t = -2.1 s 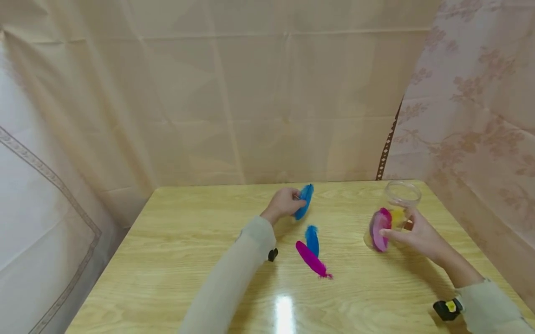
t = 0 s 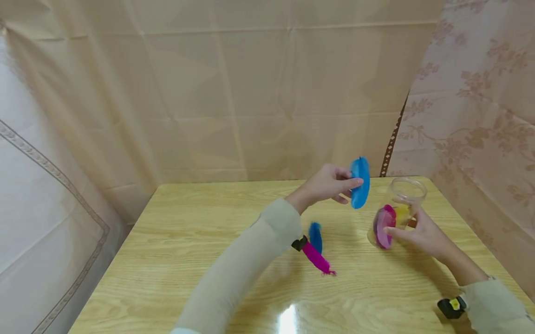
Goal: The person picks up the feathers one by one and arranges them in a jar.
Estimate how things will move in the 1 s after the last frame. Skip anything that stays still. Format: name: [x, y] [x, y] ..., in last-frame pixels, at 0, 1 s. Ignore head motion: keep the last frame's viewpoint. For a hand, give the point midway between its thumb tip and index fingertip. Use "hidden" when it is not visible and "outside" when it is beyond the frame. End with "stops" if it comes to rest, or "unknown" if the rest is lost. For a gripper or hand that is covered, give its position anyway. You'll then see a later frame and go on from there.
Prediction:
blue feather: [360, 183] [394, 172]
left hand: [361, 186] [394, 176]

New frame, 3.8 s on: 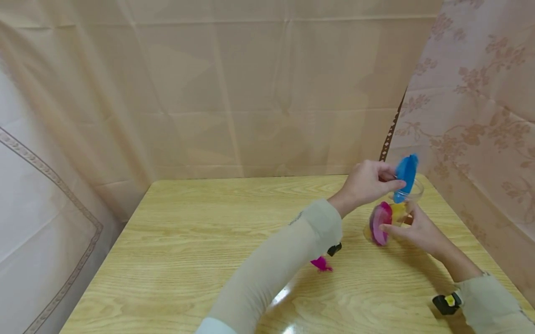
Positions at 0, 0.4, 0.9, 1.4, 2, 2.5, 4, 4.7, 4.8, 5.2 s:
blue feather: [405, 178] [404, 184] [383, 230] stops
magenta feather: [319, 263] [319, 263] [319, 263] [319, 263] [319, 263] [319, 263] [312, 254] [313, 257] stops
left hand: [403, 183] [403, 182] [403, 181] [404, 182] [390, 181] [352, 199] [311, 257] stops

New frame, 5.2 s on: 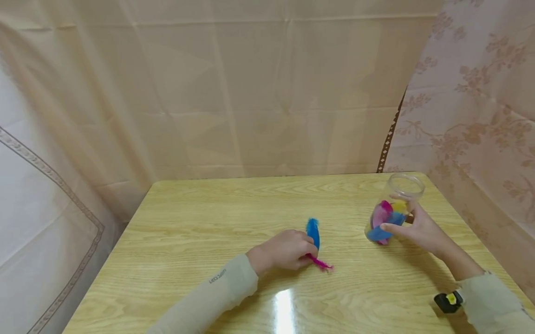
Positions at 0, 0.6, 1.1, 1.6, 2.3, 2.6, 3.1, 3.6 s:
magenta feather: [315, 260] [316, 258] [319, 253] [328, 242] [340, 228] [347, 223] [352, 206] [364, 202]
left hand: [313, 261] [313, 260] [317, 256] [326, 246] [339, 232] [346, 228] [352, 213] [365, 201]

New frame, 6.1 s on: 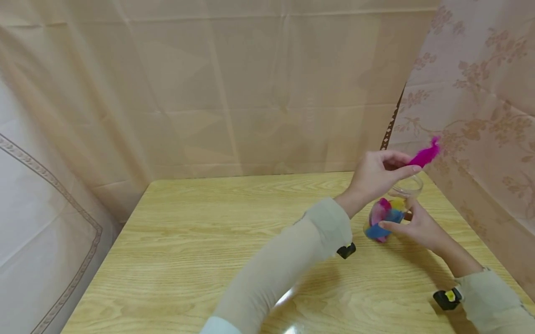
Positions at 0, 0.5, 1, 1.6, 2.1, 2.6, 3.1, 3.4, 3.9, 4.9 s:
magenta feather: [421, 159] [416, 164] [405, 169] [388, 213] stops
left hand: [417, 168] [411, 172] [405, 173] [407, 177] [400, 176] [376, 182] [335, 201] [319, 207] [312, 218] [312, 220]

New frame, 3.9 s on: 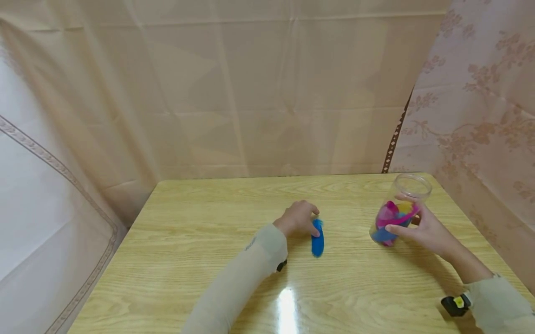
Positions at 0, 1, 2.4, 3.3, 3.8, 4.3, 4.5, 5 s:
blue feather: [318, 238] [319, 237] [316, 217] [325, 205] [337, 201] [352, 196] [357, 195] [373, 187]
left hand: [320, 224] [321, 227] [321, 206] [330, 193] [341, 190] [357, 190] [363, 188] [378, 178]

